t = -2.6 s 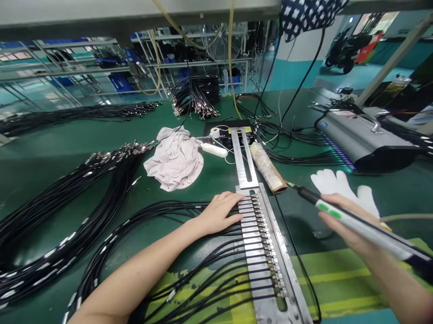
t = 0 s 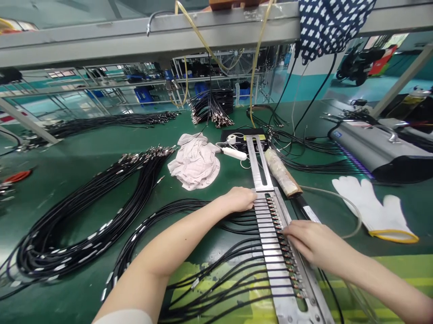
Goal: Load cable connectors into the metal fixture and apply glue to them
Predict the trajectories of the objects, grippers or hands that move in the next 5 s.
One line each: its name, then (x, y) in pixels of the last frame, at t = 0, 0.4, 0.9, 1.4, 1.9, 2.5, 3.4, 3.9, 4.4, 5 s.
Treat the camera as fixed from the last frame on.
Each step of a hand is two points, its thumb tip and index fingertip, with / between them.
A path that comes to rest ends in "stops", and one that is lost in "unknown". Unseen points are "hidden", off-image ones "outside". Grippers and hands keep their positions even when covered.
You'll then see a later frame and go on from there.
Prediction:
stained white cloth: (195, 162) (195, 162) (195, 162) (194, 162) (193, 163) (184, 163) (157, 163) (161, 165) (166, 165) (166, 164)
black cable with metal connector: (252, 200) (251, 196) (227, 188) (214, 193) (222, 189) (197, 184) (180, 197) (190, 197) (196, 201) (196, 201)
left hand: (253, 203)/(252, 206) (250, 201)/(248, 204) (221, 194)/(218, 201) unknown
right hand: (293, 233)/(288, 240) (287, 227)/(287, 234) (219, 186)/(218, 194) (198, 179)/(204, 189) (211, 183)/(215, 193) (182, 169)/(187, 181) (159, 195)/(174, 200) (176, 190)/(183, 191) (187, 188)/(191, 193) (183, 192)/(190, 199)

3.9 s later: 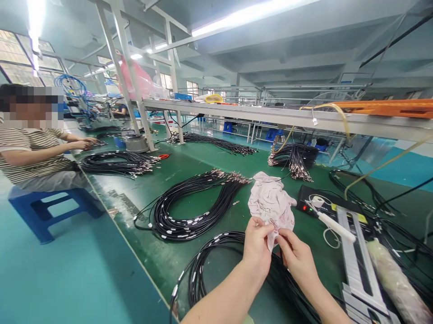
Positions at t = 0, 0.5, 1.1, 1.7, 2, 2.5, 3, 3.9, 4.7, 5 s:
black cable with metal connector: (284, 249) (290, 257) (287, 257) (286, 259) (286, 259) (284, 258) (299, 262) (302, 268) (300, 268) (293, 265)
left hand: (275, 225)/(261, 226) (282, 229)/(271, 225) (281, 229)/(271, 225) (278, 229)/(273, 229) (277, 233)/(267, 233) (277, 231)/(271, 231) (263, 213)/(258, 204) (321, 259)/(316, 262) (318, 259)/(312, 261) (308, 244)/(304, 245)
right hand: (276, 234)/(273, 236) (290, 240)/(285, 245) (280, 239)/(279, 249) (278, 240)/(276, 247) (277, 241)/(273, 243) (277, 240)/(275, 245) (306, 242)/(300, 247) (325, 264)/(318, 252) (322, 264)/(317, 257) (304, 267)/(297, 263)

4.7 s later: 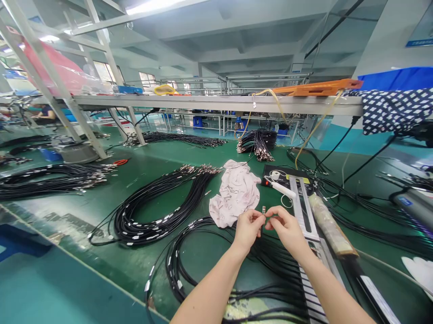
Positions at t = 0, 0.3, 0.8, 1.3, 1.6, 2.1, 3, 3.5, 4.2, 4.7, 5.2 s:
black glue syringe with white label: (376, 299) (376, 299) (376, 299) (376, 299) (376, 299) (376, 299) (376, 299) (376, 299) outside hidden hidden
black cable with metal connector: (262, 229) (256, 228) (289, 193) (305, 209) (234, 210) (239, 196) (249, 190) stops
tape-wrapped cardboard tube: (330, 226) (330, 226) (330, 226) (330, 226) (330, 226) (330, 226) (325, 220) (341, 229) (333, 228) stops
left hand: (268, 216)/(265, 219) (258, 207)/(258, 209) (236, 213)/(236, 209) (223, 235)/(224, 222) (211, 220)/(212, 222) (225, 225)/(224, 222) (344, 250)/(363, 257) (363, 251)/(381, 254) (345, 245)/(367, 245) (302, 282)/(307, 265) outside/(315, 290)
right hand: (271, 219)/(268, 215) (258, 225)/(255, 225) (295, 185)/(292, 189) (315, 162)/(303, 160) (256, 171)/(247, 158) (355, 251)/(342, 247) outside outside/(357, 303) outside unknown

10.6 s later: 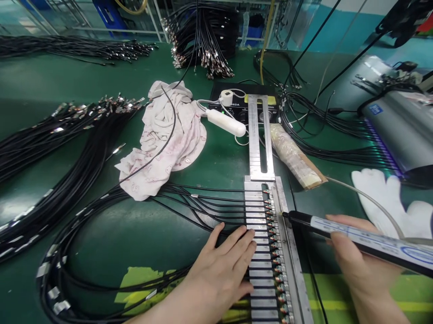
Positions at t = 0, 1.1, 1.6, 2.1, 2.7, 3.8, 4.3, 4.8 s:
black glue syringe with white label: (362, 240) (355, 240) (354, 239) (361, 242) (356, 240) (358, 240) (364, 244) (371, 249)
right hand: (329, 226)/(328, 217) (319, 226)/(321, 218) (319, 227)/(322, 219) (333, 232)/(332, 224) (322, 229)/(323, 222) (322, 230)/(325, 223) unknown

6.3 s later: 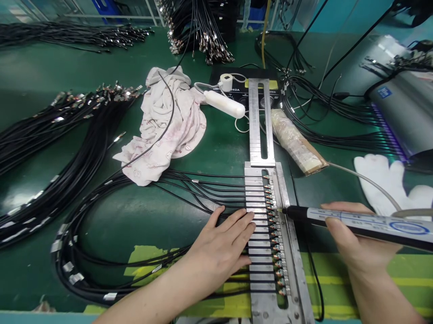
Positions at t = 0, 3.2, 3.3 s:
black glue syringe with white label: (360, 224) hidden (368, 232)

